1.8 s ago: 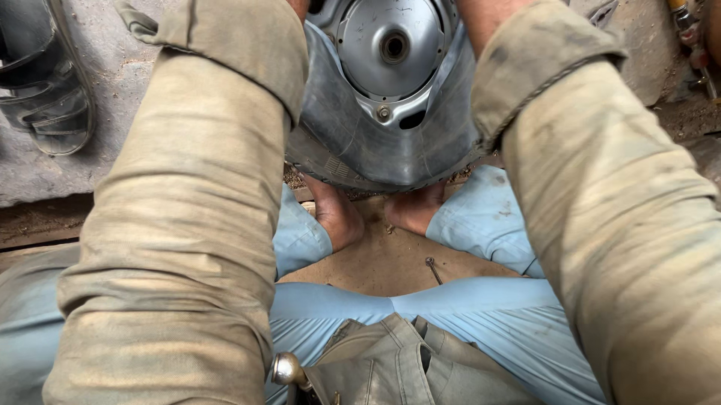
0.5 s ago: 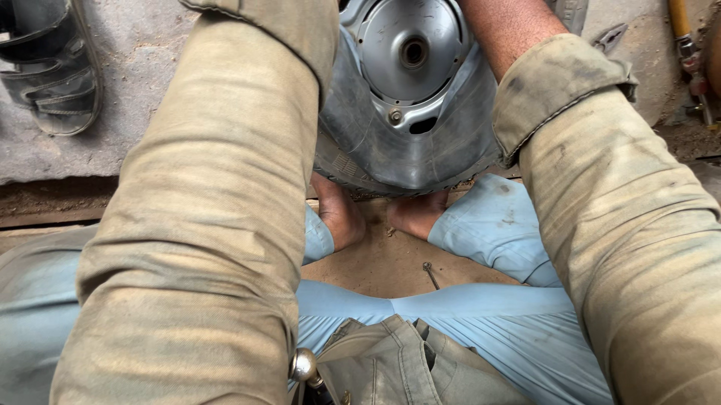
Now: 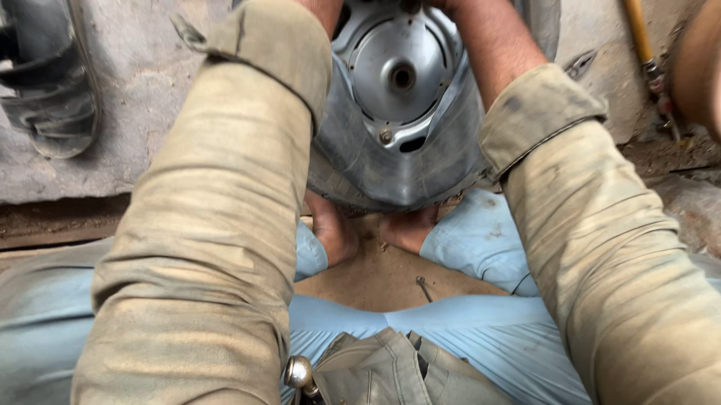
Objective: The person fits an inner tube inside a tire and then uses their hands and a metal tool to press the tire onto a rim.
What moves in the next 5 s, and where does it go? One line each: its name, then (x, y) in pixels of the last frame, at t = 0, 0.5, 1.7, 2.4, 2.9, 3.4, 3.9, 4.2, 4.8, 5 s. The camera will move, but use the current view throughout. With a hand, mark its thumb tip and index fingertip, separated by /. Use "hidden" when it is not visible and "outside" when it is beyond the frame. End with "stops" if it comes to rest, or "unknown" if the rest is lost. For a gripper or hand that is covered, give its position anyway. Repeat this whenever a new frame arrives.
scooter wheel (black tire on silver rim): hidden (398, 90) (401, 106) (403, 108) (399, 109) (397, 107) (399, 104) stops
dark gray rubber inner tube: hidden (394, 196) (384, 205) (386, 206) (386, 209) (386, 207) (391, 205) stops

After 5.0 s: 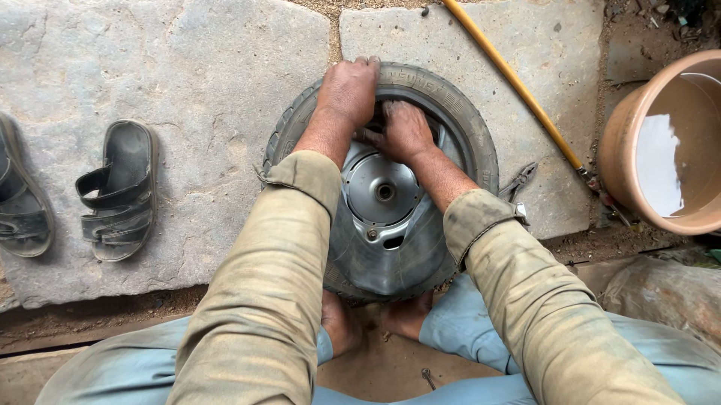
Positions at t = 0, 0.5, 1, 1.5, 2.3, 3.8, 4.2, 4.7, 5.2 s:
left hand: (363, 90)/(371, 67) (362, 92)/(372, 63) (363, 96)/(370, 66) (365, 92)/(371, 69) (362, 91)/(371, 64) (364, 88)/(372, 61) (363, 86)/(375, 53) (364, 92)/(378, 58) (366, 93)/(379, 58)
right hand: (358, 134)/(377, 104) (356, 135)/(381, 107) (357, 130)/(381, 103) (360, 134)/(379, 105) (357, 131)/(377, 115) (364, 129)/(369, 111) (372, 126)/(382, 110) (375, 122)/(380, 114) (383, 120)/(383, 116)

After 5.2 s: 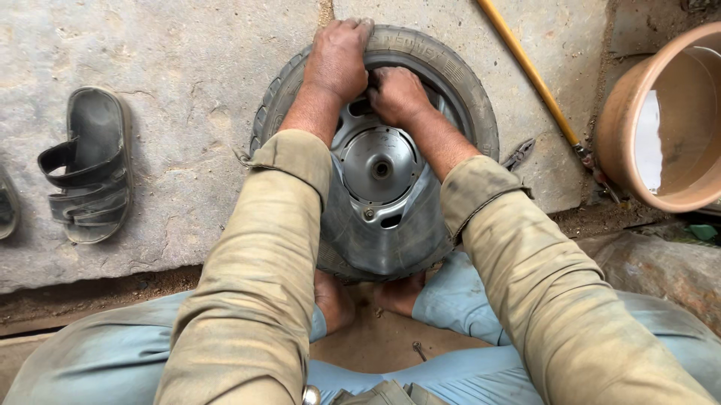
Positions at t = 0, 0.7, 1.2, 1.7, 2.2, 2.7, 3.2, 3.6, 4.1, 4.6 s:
scooter wheel (black tire on silver rim): (377, 158) (377, 153) (377, 168) (411, 184) (410, 248) (413, 222) (419, 224) (345, 211) (334, 219) (349, 223)
dark gray rubber inner tube: (381, 247) (378, 243) (364, 246) (395, 257) hidden hidden hidden (340, 303) (367, 309) (368, 317)
left hand: (353, 60)/(366, 22) (353, 56)/(367, 9) (317, 126)/(252, 99) (374, 270)/(234, 220) outside/(346, 294) (373, 326)/(382, 291) (374, 318)/(379, 274) (356, 318)/(237, 204) (291, 295)/(225, 178) (320, 311)/(243, 193)
right hand: (371, 91)/(370, 87) (363, 100)/(368, 83) (371, 105)/(371, 92) (415, 155)/(424, 112) (413, 187)/(399, 150) (394, 127)/(392, 96) (389, 155)/(391, 123) (357, 236)/(341, 190) (316, 253)/(308, 224) (330, 282)/(306, 221)

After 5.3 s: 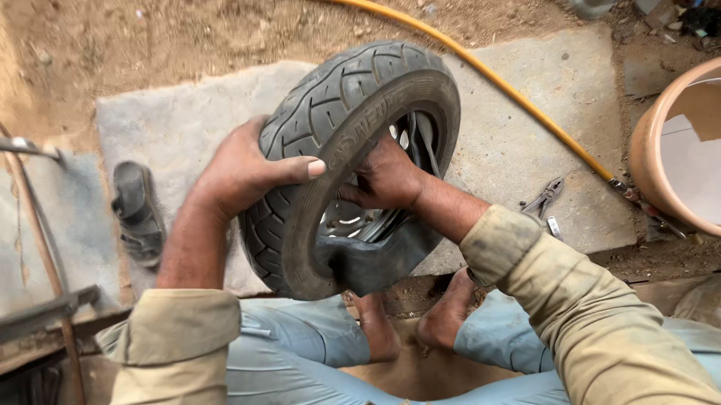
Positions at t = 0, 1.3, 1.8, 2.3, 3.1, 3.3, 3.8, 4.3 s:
scooter wheel (black tire on silver rim): (351, 171) (503, 141) hidden hidden (539, 66) (538, 60) (536, 55) (521, 48)
small metal valve tool: (301, 206) (301, 206) (301, 206) (348, 162) (466, 52) (449, 42) (441, 30) (447, 32)
left hand: (316, 171)/(293, 127) (514, 68)/(460, 41) unknown
right hand: (334, 195)/(325, 161) (597, 147)/(659, 92) (433, 207)/(432, 201) (362, 216)/(359, 214) (537, 61)/(539, 56) (527, 53)/(531, 52) (514, 39)/(515, 42) (506, 35)/(505, 40)

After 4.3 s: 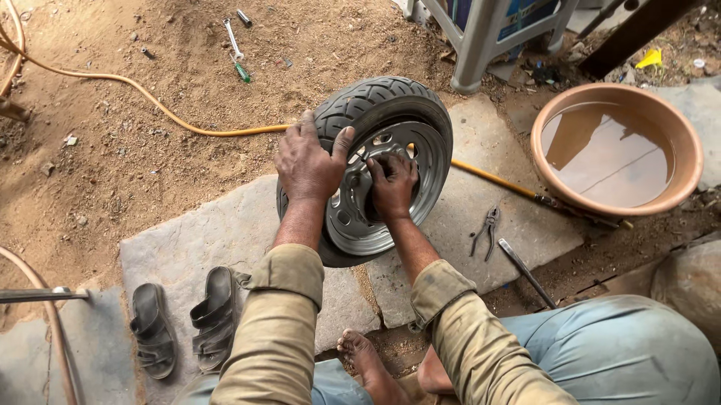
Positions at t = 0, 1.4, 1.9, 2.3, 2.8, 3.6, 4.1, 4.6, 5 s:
scooter wheel (black tire on silver rim): (367, 171) (357, 179) (357, 180) (360, 181) (361, 179) (352, 185) stops
small metal valve tool: (366, 161) (356, 169) hidden hidden hidden (361, 166) (370, 174) stops
left hand: (351, 131)/(305, 113) (347, 137)/(300, 117) (348, 138)/(301, 119) (349, 182)/(304, 115) (343, 174)/(307, 112) stops
right hand: (368, 162)/(373, 164) (357, 168)/(362, 155) (359, 167)/(364, 157) (360, 165)/(360, 164) (357, 165)/(359, 159) (371, 163)/(374, 170) (382, 171)/(390, 185) (382, 170)/(389, 176) (391, 175)/(396, 176)

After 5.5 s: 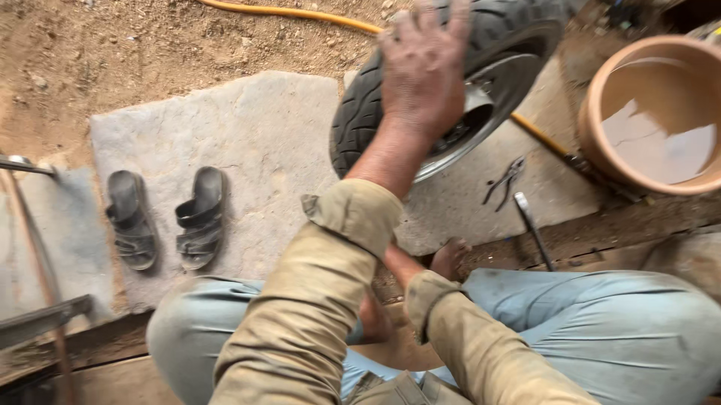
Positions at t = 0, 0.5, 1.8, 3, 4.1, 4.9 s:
scooter wheel (black tire on silver rim): (445, 79) (472, 117) (390, 175) (392, 177) (388, 174) (396, 194)
dark gray rubber inner tube: hidden hidden (382, 111) (374, 122) (348, 155) (358, 167)
left hand: (435, 63)/outside (498, 88)/(490, 40) (325, 177)/(292, 168) (338, 188)/(291, 181) (338, 118)/(337, 111) (393, 297)/(379, 262)
right hand: (339, 236)/(343, 233) (452, 221)/(444, 225) (480, 134)/(475, 140) (441, 195)/(466, 177) (348, 171)/(357, 176) (385, 208)/(395, 198)

